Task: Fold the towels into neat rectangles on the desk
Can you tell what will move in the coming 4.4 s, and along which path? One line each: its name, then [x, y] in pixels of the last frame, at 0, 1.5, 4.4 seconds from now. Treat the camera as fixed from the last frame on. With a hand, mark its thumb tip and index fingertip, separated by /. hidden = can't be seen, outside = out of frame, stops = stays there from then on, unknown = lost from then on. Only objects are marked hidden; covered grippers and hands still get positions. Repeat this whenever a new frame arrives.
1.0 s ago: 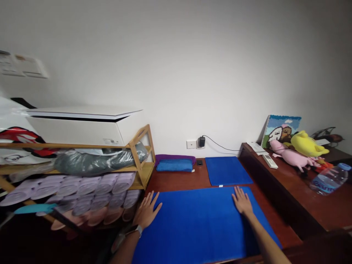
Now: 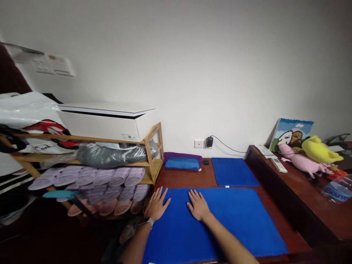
royal blue towel: [213, 221] [213, 221] [200, 223]
right hand: [188, 202]/[188, 191] [208, 197]/[208, 188] [224, 193]/[223, 193]

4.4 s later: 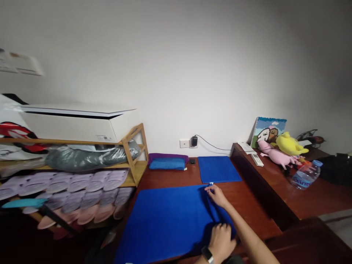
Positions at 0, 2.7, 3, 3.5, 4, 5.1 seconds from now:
royal blue towel: [175, 220] [155, 219] [160, 220] [163, 235] [174, 222] [177, 217]
right hand: [206, 191]/[205, 191] [195, 173]/[196, 170] [205, 177]/[204, 174] [219, 188]/[218, 185] [192, 173]/[194, 172] [195, 204]/[199, 194]

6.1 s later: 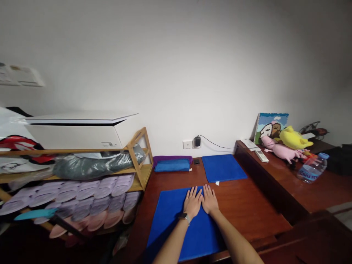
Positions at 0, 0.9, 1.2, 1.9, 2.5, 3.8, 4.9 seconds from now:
left hand: [200, 196]/[202, 189] [167, 201]/[165, 193] [193, 195]/[194, 187] [171, 199]/[168, 191] [199, 198]/[199, 190] [191, 197]/[190, 189] [192, 197]/[191, 188]

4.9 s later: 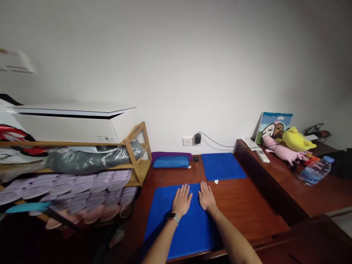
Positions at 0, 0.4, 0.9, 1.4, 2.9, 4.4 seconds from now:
left hand: [190, 194]/[189, 186] [165, 197]/[163, 188] [190, 194]/[190, 185] [164, 197]/[164, 188] [164, 198]/[163, 189] [185, 216]/[186, 202]
right hand: [200, 191]/[201, 182] [199, 191]/[201, 183] [200, 194]/[202, 185] [200, 194]/[202, 185] [199, 193]/[202, 185] [202, 216]/[203, 204]

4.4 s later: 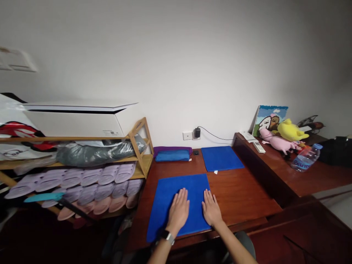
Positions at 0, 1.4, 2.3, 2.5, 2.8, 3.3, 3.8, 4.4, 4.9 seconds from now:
left hand: [187, 201]/[188, 189] [159, 225]/[155, 210] [196, 184]/[196, 177] [171, 186]/[170, 178] [163, 188]/[161, 180] [190, 183]/[191, 175] [167, 187]/[164, 180] [194, 184]/[195, 176] [164, 188]/[162, 180]
right hand: [203, 201]/[203, 191] [203, 206]/[204, 195] [200, 181]/[201, 174] stops

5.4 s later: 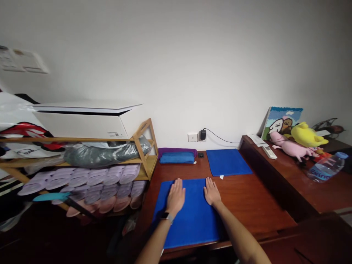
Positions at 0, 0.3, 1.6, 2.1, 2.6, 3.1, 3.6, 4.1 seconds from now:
royal blue towel: [188, 210] [188, 210] [188, 210] [185, 211] [193, 219] [229, 209] [234, 144] [226, 160]
left hand: [184, 189]/[182, 179] [190, 193]/[190, 183] [160, 236]/[158, 218] unknown
right hand: [205, 186]/[206, 178] [205, 186]/[206, 178] [205, 202]/[206, 191] [220, 242]/[213, 231] [239, 223]/[229, 217] [263, 173]/[259, 174] [259, 143]/[256, 142] [248, 174]/[246, 171]

